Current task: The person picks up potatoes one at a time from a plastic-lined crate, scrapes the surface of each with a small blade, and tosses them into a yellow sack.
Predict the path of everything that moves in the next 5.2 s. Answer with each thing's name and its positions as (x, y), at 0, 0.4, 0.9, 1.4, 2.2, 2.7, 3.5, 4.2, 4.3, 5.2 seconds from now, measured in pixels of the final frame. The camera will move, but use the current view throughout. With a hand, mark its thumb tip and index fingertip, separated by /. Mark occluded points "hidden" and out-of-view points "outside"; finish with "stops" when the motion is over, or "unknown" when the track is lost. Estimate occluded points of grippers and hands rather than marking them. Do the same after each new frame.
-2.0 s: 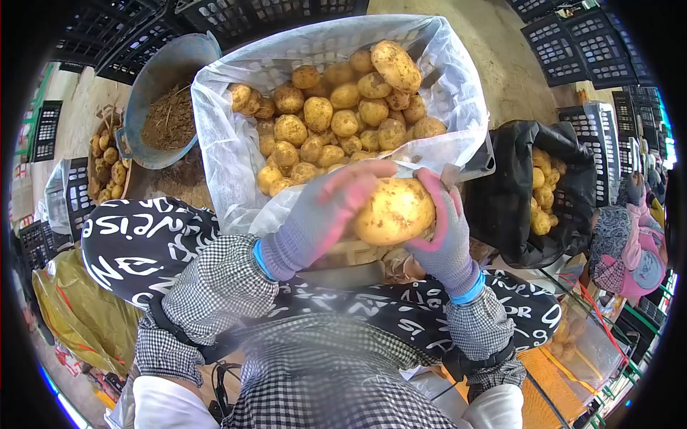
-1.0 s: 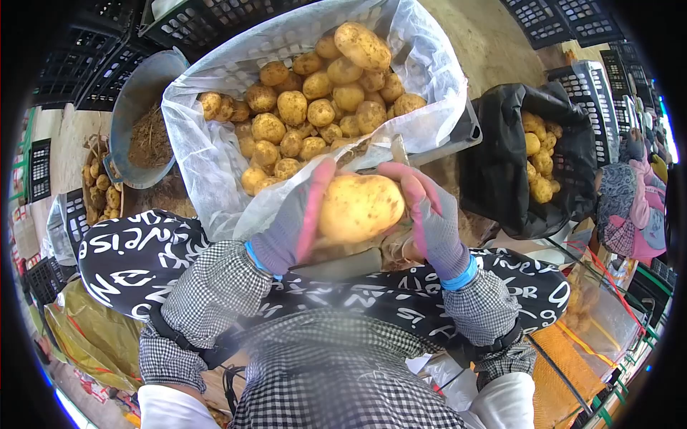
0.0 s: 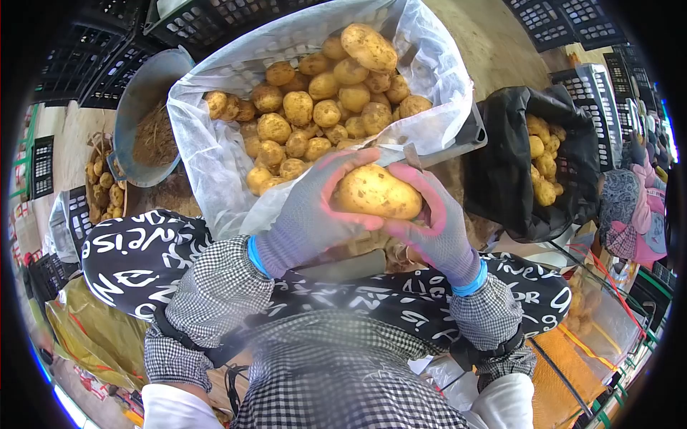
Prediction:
large oval yellow potato: (378, 193) (379, 194) (382, 189) (381, 194) (367, 211) (373, 211) (390, 198) (395, 207) stops
small blade with green cord: (412, 157) (413, 151) (422, 147) (418, 150) (409, 162) (410, 158) (404, 242) (382, 260) (386, 260) (406, 255)
left hand: (376, 227)/(371, 155) (380, 213)/(379, 166) (343, 175)/(357, 162) (354, 193)/(361, 175) (345, 181)/(356, 170) (353, 183)/(369, 183) (378, 230)/(380, 163) (381, 230)/(382, 216) (383, 233)/(383, 222) (359, 175)/(367, 168)
right hand: (390, 223)/(395, 174) (409, 203)/(398, 170) (425, 205)/(406, 165) (434, 209)/(403, 170) (401, 229)/(395, 184) (388, 219)/(398, 175) (438, 172)/(399, 172) (434, 180)/(389, 182) (435, 181)/(391, 183) (406, 224)/(404, 188)

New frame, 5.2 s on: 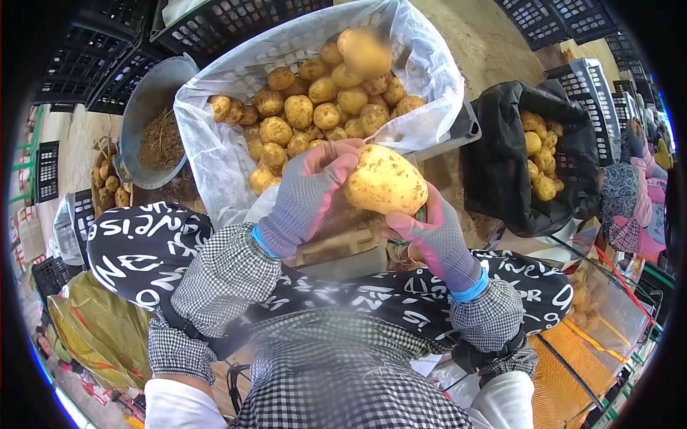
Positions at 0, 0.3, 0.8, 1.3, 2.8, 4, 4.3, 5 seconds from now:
large oval yellow potato: (385, 181) (449, 175) (507, 156) (550, 142) stops
oval yellow potato: (298, 110) (298, 110) (329, 135) (368, 169) (373, 193) (387, 192) (395, 190) (398, 193)
small blade with green cord: (401, 238) (423, 222) (529, 167) (427, 135) (411, 142) (402, 129) (408, 129) (418, 128)
left hand: (352, 158)/(360, 155) (355, 157)/(372, 171) (307, 120)/(304, 92) (393, 189)/(386, 123) (368, 231)/(381, 156) (357, 165)/(371, 158) (371, 208)/(382, 165) (360, 202)/(374, 163)
right hand: (399, 205)/(398, 175) (471, 183)/(450, 164) (551, 163)/(546, 142) (379, 215)/(403, 143) (406, 192)/(398, 161) (375, 218)/(390, 153) (378, 212)/(396, 152) (378, 212)/(396, 149)

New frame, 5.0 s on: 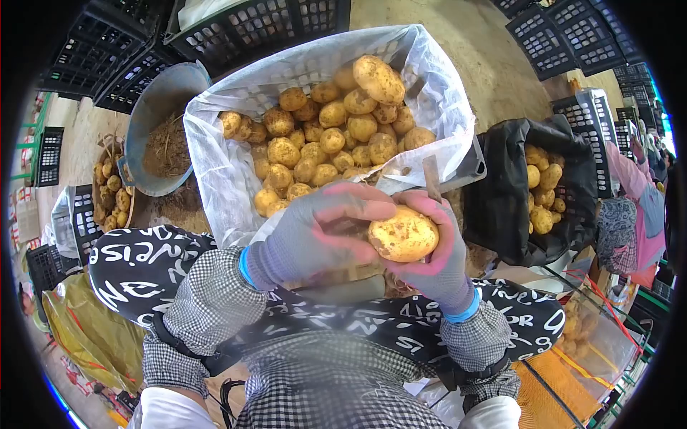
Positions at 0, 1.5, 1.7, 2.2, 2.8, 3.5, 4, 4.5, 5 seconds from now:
speckled yellow potato: (333, 140) (333, 140) (333, 140) (350, 167) (376, 209) (378, 212) (371, 209) (375, 220) (366, 223)
small blade with green cord: (432, 178) hidden (458, 121) (506, 177) (422, 161) (402, 168) (412, 157) (399, 176) (389, 177)
left hand: (372, 254)/(389, 215) (79, 339)/(66, 331) unknown
right hand: (385, 256)/(410, 198) (400, 163)/(389, 135) (465, 170)/(448, 129) (500, 221)/(499, 194) (401, 235)/(426, 179) (417, 215)/(402, 188) (391, 237)/(404, 177) (403, 218)/(397, 188) (409, 207)/(387, 198)

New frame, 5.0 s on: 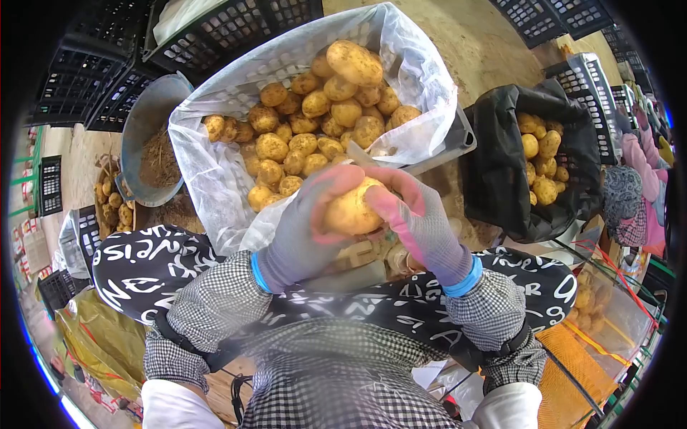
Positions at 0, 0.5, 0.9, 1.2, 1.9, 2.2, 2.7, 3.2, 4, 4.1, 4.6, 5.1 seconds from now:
speckled yellow potato: (355, 207) (369, 206) (367, 191) (410, 187) hidden hidden hidden hidden hidden hidden hidden hidden
small yellow potato: hidden hidden hidden hidden hidden (287, 155) (368, 199) (370, 200) (369, 212) (384, 202) hidden hidden
plump dirt-streaked potato: hidden hidden hidden hidden hidden hidden hidden (251, 205) (251, 205) (257, 204) (289, 198) (332, 190)
small blade with green cord: (361, 156) (354, 161) (385, 136) (436, 135) (524, 141) (470, 136) (404, 144) (390, 147) (357, 167) (376, 243) (526, 165) (381, 155)
left hand: (356, 236)/(357, 174) (366, 238)/(366, 180) (339, 196)/(359, 171) (336, 198)/(347, 181) (270, 198)/(254, 194) (282, 134)/(289, 146) (369, 226)/(373, 166) (363, 223)/(370, 175) (348, 183)/(350, 156) (314, 141)/(317, 127) (274, 198)/(260, 193) (338, 212)/(339, 143)
right hand: (383, 184)/(363, 178) (388, 188)/(361, 187) (361, 230)/(370, 164) (394, 202)/(404, 170) (536, 169)/(518, 143) (466, 175)/(462, 149) (372, 237)/(386, 165) (368, 238)/(385, 167) (384, 239)/(367, 185) (405, 217)/(379, 181) (566, 174)/(543, 143) (365, 224)/(374, 172)

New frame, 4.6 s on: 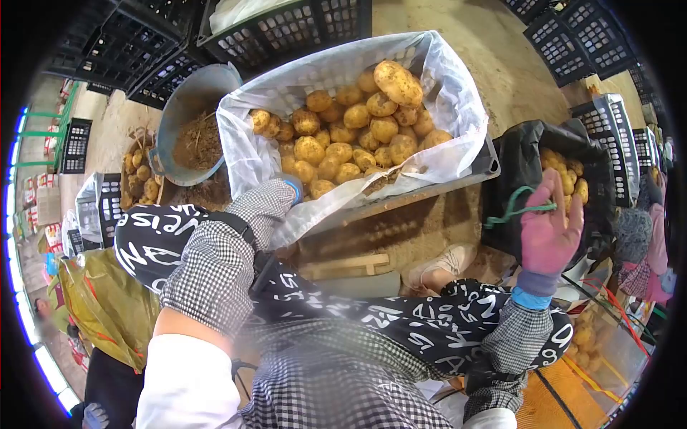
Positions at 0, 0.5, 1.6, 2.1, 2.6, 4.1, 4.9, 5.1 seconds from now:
plump dirt-streaked potato: (334, 189) (376, 187) (386, 196) (395, 200) stops
small blade with green cord: (542, 193) (417, 167) (437, 165) (436, 160) (419, 158) (422, 157) (422, 161) (411, 158)
left hand: (305, 198)/(291, 192) (379, 205)/(384, 149) (395, 226)/(392, 154) (392, 195)/(397, 164) (394, 202)/(402, 176) (379, 202)/(390, 165) (384, 230)/(394, 165) (385, 229)/(388, 160)
right hand: (577, 204)/(559, 174) (396, 225)/(408, 182) (390, 228)/(414, 170) (400, 232)/(418, 172) (385, 232)/(404, 177) (389, 238)/(419, 171) (419, 211)/(423, 175) (410, 221)/(414, 174)

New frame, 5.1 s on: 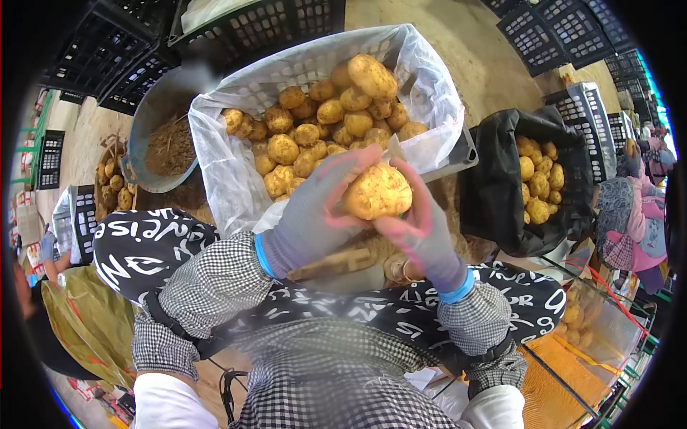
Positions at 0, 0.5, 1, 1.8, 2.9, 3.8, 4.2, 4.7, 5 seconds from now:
plump dirt-streaked potato: (378, 192) (354, 180) hidden hidden hidden hidden hidden hidden hidden
round dirt-spotted potato: (232, 121) (232, 121) (232, 121) (232, 121) (325, 153) (372, 203) (377, 198) (397, 195) (466, 166)
small blade with green cord: (394, 148) (397, 125) (445, 109) (521, 89) hidden (398, 158) (403, 156) (413, 155) (446, 195)
left hand: (371, 221)/(372, 151) (347, 201)/(352, 153) unknown
right hand: (398, 211)/(396, 165) (396, 189)/(388, 150) (370, 141)/(361, 114) (538, 137)/(517, 104) (408, 178)/(388, 155) (373, 225)/(390, 175) (380, 222)/(394, 172) (395, 206)/(407, 169) (487, 164)/(464, 151)

